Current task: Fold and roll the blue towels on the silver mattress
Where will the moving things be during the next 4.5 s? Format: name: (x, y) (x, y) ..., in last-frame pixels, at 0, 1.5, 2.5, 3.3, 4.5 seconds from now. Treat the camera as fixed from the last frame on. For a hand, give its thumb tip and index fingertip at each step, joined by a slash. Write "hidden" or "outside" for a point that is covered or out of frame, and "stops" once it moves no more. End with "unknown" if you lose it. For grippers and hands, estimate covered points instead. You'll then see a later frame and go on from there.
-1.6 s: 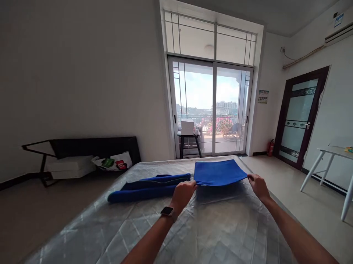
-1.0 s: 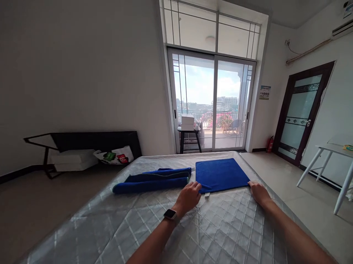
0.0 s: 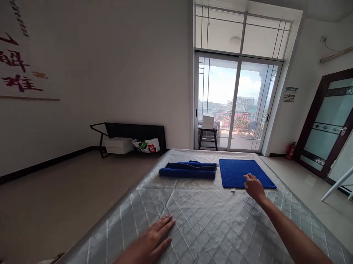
blue towel with green trim: (187, 174) (189, 223) (185, 225) outside (214, 246)
left hand: (171, 237)/(178, 220) outside (191, 253)/(197, 239) unknown
right hand: (248, 182)/(243, 176) outside/(201, 262) outside outside outside

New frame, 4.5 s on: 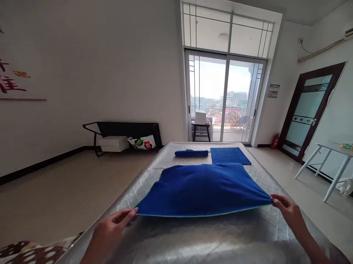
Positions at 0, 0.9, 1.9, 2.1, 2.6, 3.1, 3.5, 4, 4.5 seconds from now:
blue towel with green trim: (203, 189) (204, 202) (204, 198) stops
left hand: (135, 208)/(135, 212) (127, 222)/(128, 226) (163, 173)/(166, 173) (166, 172)/(167, 171) (169, 174)/(170, 171) stops
right hand: (272, 195)/(270, 196) (265, 209)/(262, 210) (235, 174)/(235, 169) (235, 173)/(235, 169) (235, 173)/(235, 168) (236, 173)/(236, 168) (189, 177)/(192, 171) (232, 174)/(234, 169) unknown

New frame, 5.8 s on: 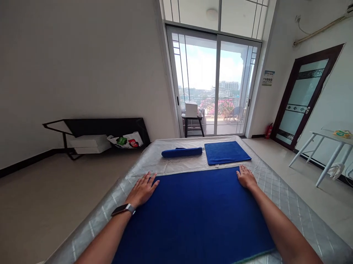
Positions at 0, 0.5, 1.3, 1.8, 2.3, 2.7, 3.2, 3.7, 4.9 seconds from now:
left hand: (157, 180)/(156, 172) (161, 197)/(162, 185) (164, 196)/(164, 184) (164, 195)/(163, 184) (164, 195)/(164, 184) (162, 196)/(163, 185) (163, 195)/(162, 185) (170, 198)/(170, 186) (170, 198)/(170, 186)
right hand: (237, 170)/(239, 165) (237, 170)/(240, 164) (199, 188)/(205, 177) (245, 176)/(247, 170) (192, 198)/(196, 185) (217, 193)/(221, 181) (238, 184)/(241, 174) (200, 187)/(205, 176) (199, 177)/(203, 169)

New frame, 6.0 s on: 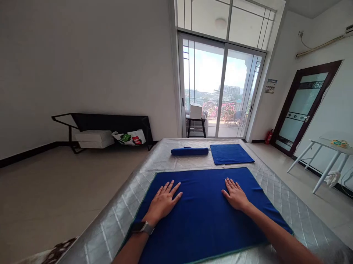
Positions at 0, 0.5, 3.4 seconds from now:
right hand: (222, 189)/(224, 179) (226, 189)/(226, 178) (210, 179)/(212, 172)

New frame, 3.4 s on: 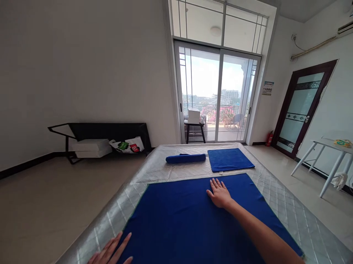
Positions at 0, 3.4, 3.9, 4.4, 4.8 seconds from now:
blue towel with green trim: (203, 216) (181, 222) (179, 223) (172, 243) (191, 237)
right hand: (207, 189)/(210, 180) (161, 184)/(157, 185) (160, 180)/(157, 181) (196, 150)/(198, 152) (252, 150)/(247, 150)

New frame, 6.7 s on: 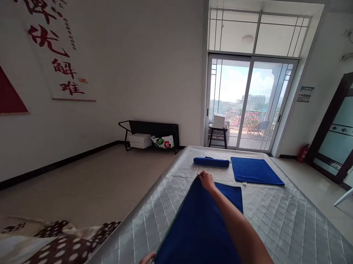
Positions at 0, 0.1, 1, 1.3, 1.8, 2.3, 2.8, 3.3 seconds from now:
right hand: (200, 176)/(197, 175) (196, 177)/(194, 175) (225, 189)/(229, 182) stops

